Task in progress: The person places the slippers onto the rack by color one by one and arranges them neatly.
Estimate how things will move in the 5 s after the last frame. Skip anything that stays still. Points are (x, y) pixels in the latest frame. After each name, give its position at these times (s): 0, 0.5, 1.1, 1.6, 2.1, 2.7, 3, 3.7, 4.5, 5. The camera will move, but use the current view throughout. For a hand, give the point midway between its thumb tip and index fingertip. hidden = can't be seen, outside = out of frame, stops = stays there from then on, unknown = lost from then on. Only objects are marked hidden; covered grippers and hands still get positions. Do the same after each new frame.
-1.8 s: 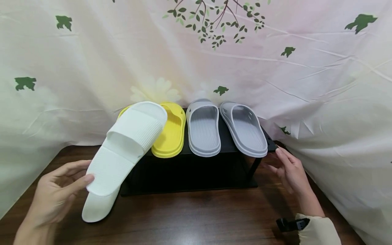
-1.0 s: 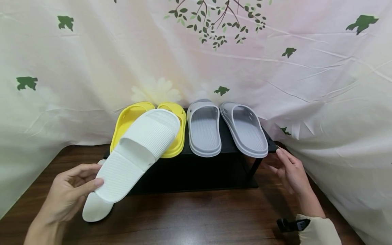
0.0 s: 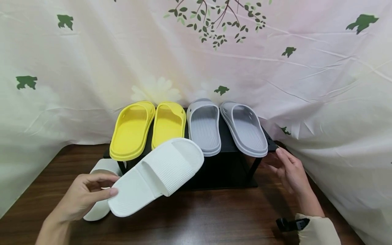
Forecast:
white slide slipper: (157, 176) (159, 178) (161, 184) (155, 181) (149, 175) (144, 171) stops
left hand: (116, 189) (120, 189) (125, 191) (124, 189) (124, 186) (125, 181) (126, 182) (127, 186) (127, 190) (128, 191)

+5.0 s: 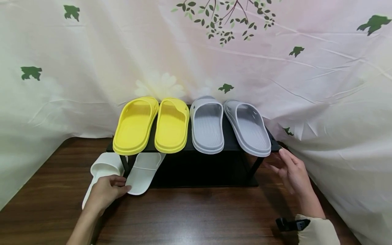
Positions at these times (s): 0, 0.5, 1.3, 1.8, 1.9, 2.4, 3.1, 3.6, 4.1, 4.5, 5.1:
white slide slipper: (105, 171) (105, 171) (105, 171) (105, 180) (105, 180) (105, 176) (102, 171) (101, 167) (95, 154) (91, 146) (83, 136)
left hand: (130, 186) (120, 178) (93, 184) (93, 191) (92, 191) (89, 187) (84, 186) (79, 181) (71, 172) (63, 168) (52, 164)

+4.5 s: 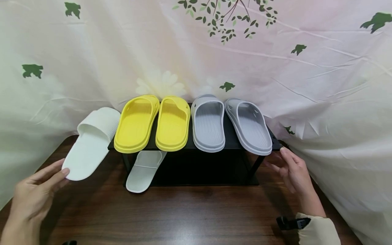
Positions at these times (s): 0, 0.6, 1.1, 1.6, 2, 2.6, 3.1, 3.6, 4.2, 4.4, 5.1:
white slide slipper: (92, 143) (84, 133) (92, 125) (104, 126) (115, 128) (134, 134) (150, 142) (163, 155) (172, 177) (172, 178) (174, 182)
left hand: (65, 166) (53, 161) (57, 159) (68, 159) (80, 160) (97, 162) (111, 168) (123, 174) (129, 183) (131, 185) (136, 187)

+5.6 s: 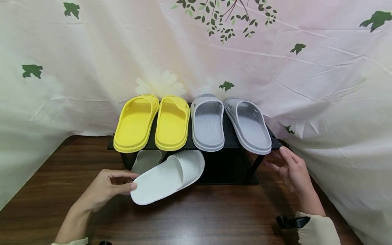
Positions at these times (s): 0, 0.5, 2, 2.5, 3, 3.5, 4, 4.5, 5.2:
white slide slipper: (168, 178) (167, 170) (175, 166) (176, 166) (177, 168) stops
left hand: (138, 183) (144, 179) (164, 182) (166, 184) (168, 189) (170, 193) stops

